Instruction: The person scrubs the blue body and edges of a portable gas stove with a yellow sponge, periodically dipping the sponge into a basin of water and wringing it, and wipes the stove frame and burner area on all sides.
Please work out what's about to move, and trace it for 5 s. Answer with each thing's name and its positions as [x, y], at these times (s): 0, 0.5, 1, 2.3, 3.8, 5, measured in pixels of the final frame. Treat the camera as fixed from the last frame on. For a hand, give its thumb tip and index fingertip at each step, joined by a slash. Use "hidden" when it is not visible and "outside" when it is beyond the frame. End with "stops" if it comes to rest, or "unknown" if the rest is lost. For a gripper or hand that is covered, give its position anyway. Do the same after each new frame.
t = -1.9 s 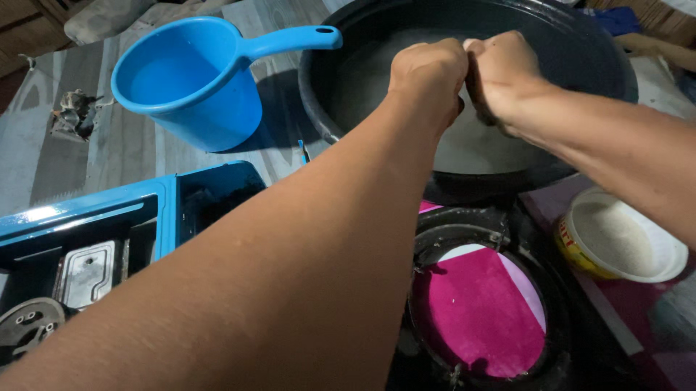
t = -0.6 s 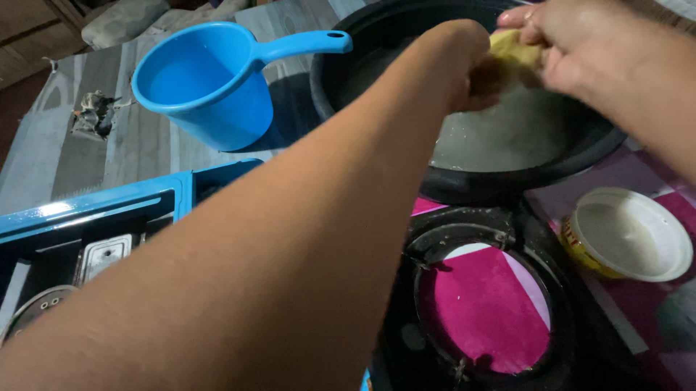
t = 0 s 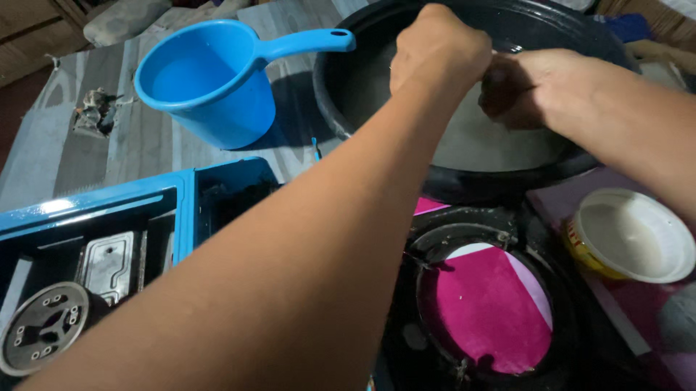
yellow sponge: hidden hidden [502, 35] [225, 130] [213, 288] [274, 161]
left hand: [478, 44]/[458, 39] [484, 36]/[471, 53] [486, 56]/[431, 30] [146, 206]/[169, 215] [135, 249]/[203, 251] [230, 245]/[202, 232]
right hand: [486, 59]/[499, 63] [476, 53]/[481, 61] [488, 54]/[475, 38] [231, 132]/[222, 115] [247, 275]/[209, 264] [268, 169]/[271, 161]

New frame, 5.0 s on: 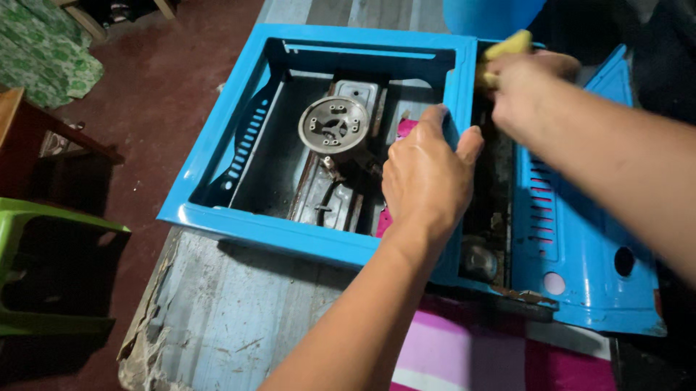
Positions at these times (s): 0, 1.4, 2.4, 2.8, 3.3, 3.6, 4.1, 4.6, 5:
yellow sponge: [505, 56] hidden [493, 197] [492, 85] [505, 118] [481, 124] [484, 106] [490, 171] [481, 182]
left hand: [476, 133]/[439, 110] [474, 130]/[436, 106] [471, 131]/[434, 107] [474, 131]/[435, 106] [469, 127]/[439, 110] [447, 117]/[445, 111] stops
right hand: [493, 64]/[499, 55] [493, 119]/[486, 114] [531, 197]/[510, 187] [500, 99]/[497, 86] [506, 131]/[495, 114] [471, 147]/[451, 114] [493, 111]/[480, 88] [497, 180]/[478, 152] [487, 182]/[481, 170]

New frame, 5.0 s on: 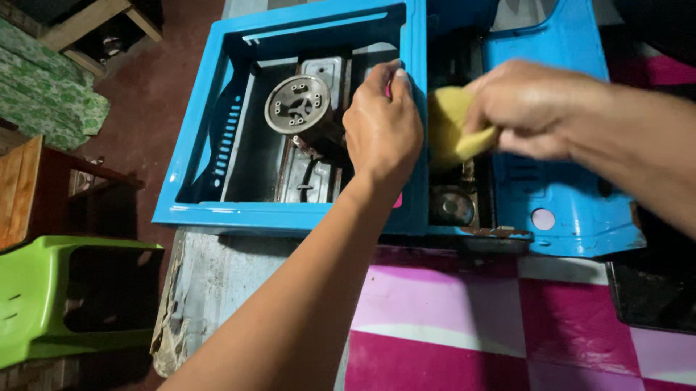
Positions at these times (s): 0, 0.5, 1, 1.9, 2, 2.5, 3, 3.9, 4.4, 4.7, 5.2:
yellow sponge: [457, 127] [452, 148] [460, 154] [458, 162] [459, 161] [490, 111] [493, 162] [522, 165] [494, 158] [482, 149] [526, 173]
left hand: [403, 69]/[399, 62] [403, 73]/[400, 66] [404, 75]/[402, 69] [407, 70]/[402, 68] [408, 66]/[403, 67] [413, 62]/[407, 63] [388, 148]/[384, 142] [367, 154]/[360, 159] [364, 154]/[357, 163] stops
right hand: [462, 125]/[455, 115] [459, 145]/[459, 153] [458, 143]/[449, 144] [435, 138]/[440, 165] [438, 131]/[439, 150] [490, 113]/[485, 102] [536, 188]/[510, 165] [497, 189]/[506, 179] [486, 176]/[485, 161] [462, 171]/[465, 150] [489, 193]/[492, 179]

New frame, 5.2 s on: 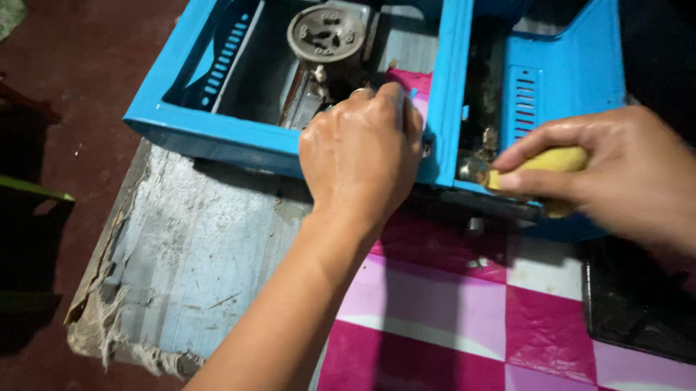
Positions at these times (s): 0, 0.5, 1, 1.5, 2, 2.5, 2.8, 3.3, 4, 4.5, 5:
yellow sponge: [544, 168] [542, 145] [495, 154] [494, 139] [516, 172] [524, 163] [540, 169] [484, 207] [527, 212] [581, 217] [559, 168]
left hand: [408, 104]/[391, 115] [411, 104]/[394, 115] [414, 106]/[395, 119] [413, 104]/[396, 117] [415, 104]/[398, 118] [417, 103]/[399, 114] [417, 100]/[400, 113] [405, 94]/[388, 107] [404, 93]/[388, 102] [422, 94]/[389, 118] [418, 97]/[388, 121]
right hand: [505, 179]/[506, 168] [509, 147]/[517, 114] [485, 175]/[481, 160] [497, 152]/[495, 128] [552, 176]/[520, 169] [555, 156]/[513, 154] [547, 173]/[514, 153] [519, 252]/[497, 207] [556, 263]/[540, 219] [597, 218]/[568, 179] [582, 172]/[568, 158]

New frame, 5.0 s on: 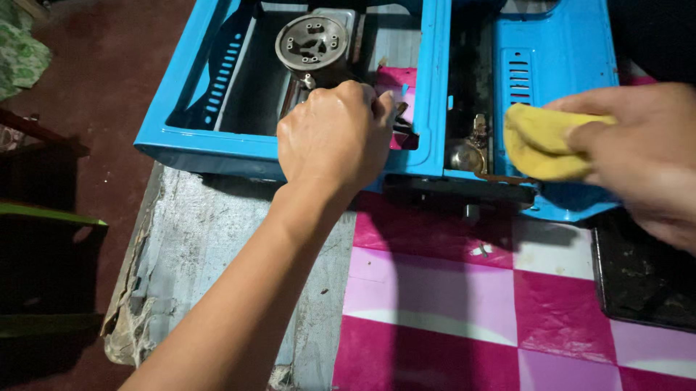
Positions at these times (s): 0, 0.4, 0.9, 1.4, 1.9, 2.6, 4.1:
yellow sponge: [549, 141] [528, 140] [543, 54] hidden hidden hidden [507, 59]
left hand: [392, 92]/[370, 119] [395, 93]/[372, 118] [397, 95]/[374, 121] [400, 102]/[377, 128] [402, 103]/[377, 123] [401, 104]/[377, 126] [396, 108]/[373, 129]
right hand: [571, 142]/[558, 130] [540, 117]/[521, 128] [522, 112]/[511, 116] [501, 118]/[492, 103] [508, 78]/[497, 65] [489, 120]/[476, 116] [517, 67]/[506, 62]

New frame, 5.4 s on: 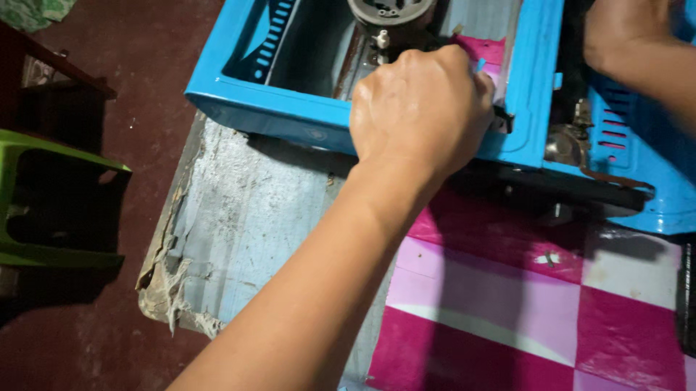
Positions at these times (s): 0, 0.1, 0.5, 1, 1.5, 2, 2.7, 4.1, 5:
yellow sponge: hidden hidden hidden hidden [613, 9] outside [606, 97] hidden hidden
left hand: [477, 74]/[451, 88] [476, 75]/[451, 89] [472, 75]/[450, 89] [468, 77]/[444, 95] [466, 79]/[445, 96] [464, 75]/[445, 95] [466, 72]/[442, 93] [462, 66]/[445, 83] [450, 64]/[434, 88]
right hand: [594, 38]/[585, 27] [587, 35]/[579, 24] [586, 39]/[578, 28] [595, 22]/[588, 9] [605, 11]/[597, 1] [607, 18]/[595, 1] [622, 109]/[597, 81] [682, 14]/[669, 15] [685, 113]/[658, 90]

